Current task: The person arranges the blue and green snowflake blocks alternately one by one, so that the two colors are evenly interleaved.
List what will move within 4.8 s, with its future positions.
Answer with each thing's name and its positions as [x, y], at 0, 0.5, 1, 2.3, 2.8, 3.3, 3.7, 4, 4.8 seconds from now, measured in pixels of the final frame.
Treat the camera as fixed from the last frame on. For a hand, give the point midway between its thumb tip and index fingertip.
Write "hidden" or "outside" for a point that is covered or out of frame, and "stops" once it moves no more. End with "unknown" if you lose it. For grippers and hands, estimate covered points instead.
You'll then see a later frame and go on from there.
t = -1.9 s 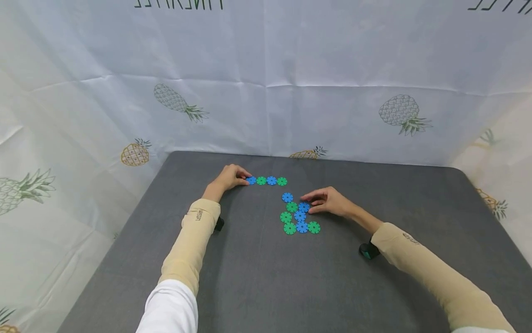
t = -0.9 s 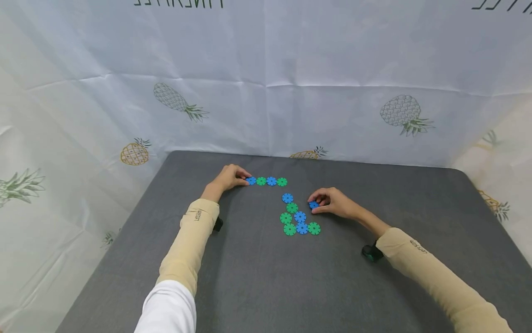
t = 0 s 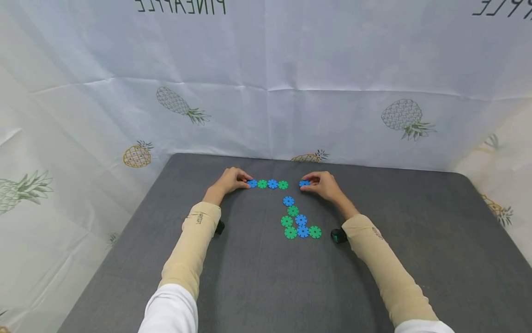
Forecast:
blue snowflake block: [304, 183] [296, 184] stops
right hand: [302, 185] [294, 186] [293, 185] [294, 185] [293, 186] [298, 181] [307, 188] [309, 201] [316, 232]

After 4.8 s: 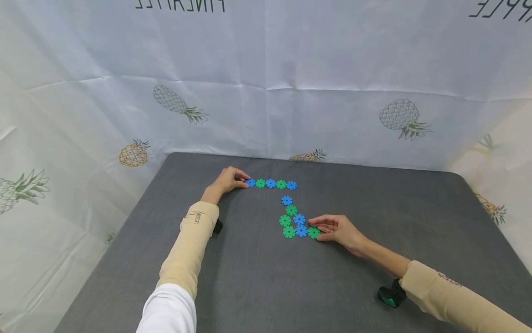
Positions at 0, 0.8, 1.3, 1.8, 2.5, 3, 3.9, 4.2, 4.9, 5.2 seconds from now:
green snowflake block: [313, 232] [316, 233] [321, 214] [321, 210] [321, 201] [316, 189] [305, 184] stops
right hand: [315, 231] [315, 237] [321, 217] [321, 212] [324, 203] [318, 192] [307, 185] stops

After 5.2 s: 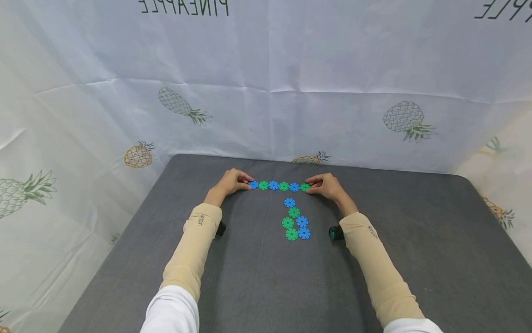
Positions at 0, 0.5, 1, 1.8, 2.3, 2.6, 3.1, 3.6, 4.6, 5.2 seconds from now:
blue snowflake block: [304, 233] [304, 233] [304, 233] [304, 233] [304, 233] [304, 233] [306, 236] [312, 229] [327, 186] [319, 184]
right hand: [307, 188] [307, 188] [309, 185] [311, 196] [313, 229] [307, 238] [304, 239] [310, 233] [328, 188] [320, 185]

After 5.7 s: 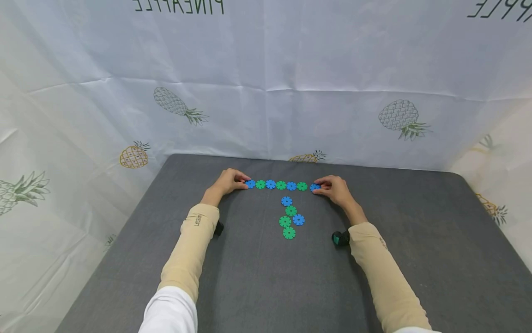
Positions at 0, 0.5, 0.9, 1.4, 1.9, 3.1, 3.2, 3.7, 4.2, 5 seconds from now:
right hand: [316, 187] [317, 188] [317, 188] [316, 187] [316, 187] [312, 200] [308, 205] [293, 231] [289, 238] [288, 249]

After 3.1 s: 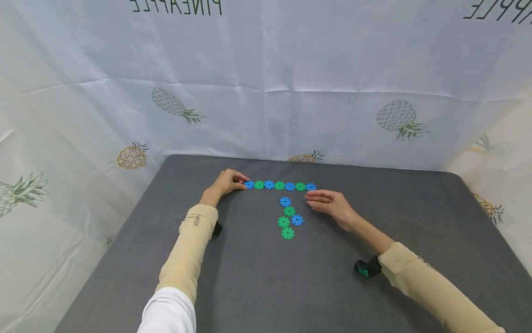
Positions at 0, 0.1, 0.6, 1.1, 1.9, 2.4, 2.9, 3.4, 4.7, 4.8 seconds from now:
green snowflake block: [288, 233] [288, 233] [287, 236] [287, 237] [290, 243] [295, 237] [308, 220] [321, 207] [328, 190] [327, 189]
right hand: [310, 200] [306, 205] [291, 231] [288, 239] [287, 249] [292, 242] [306, 224] [321, 211] [328, 192] [328, 191]

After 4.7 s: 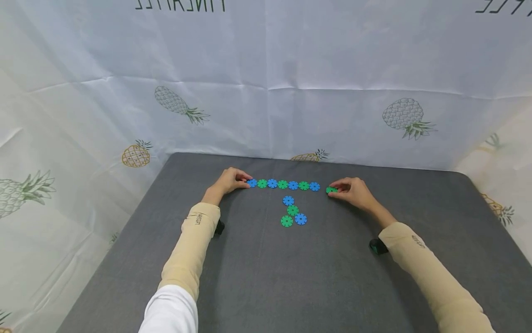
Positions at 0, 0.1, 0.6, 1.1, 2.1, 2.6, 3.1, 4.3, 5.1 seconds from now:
right hand: [332, 192] [332, 190] [328, 186] [327, 187] [328, 186] [332, 179] [316, 205] [301, 222] [308, 220]

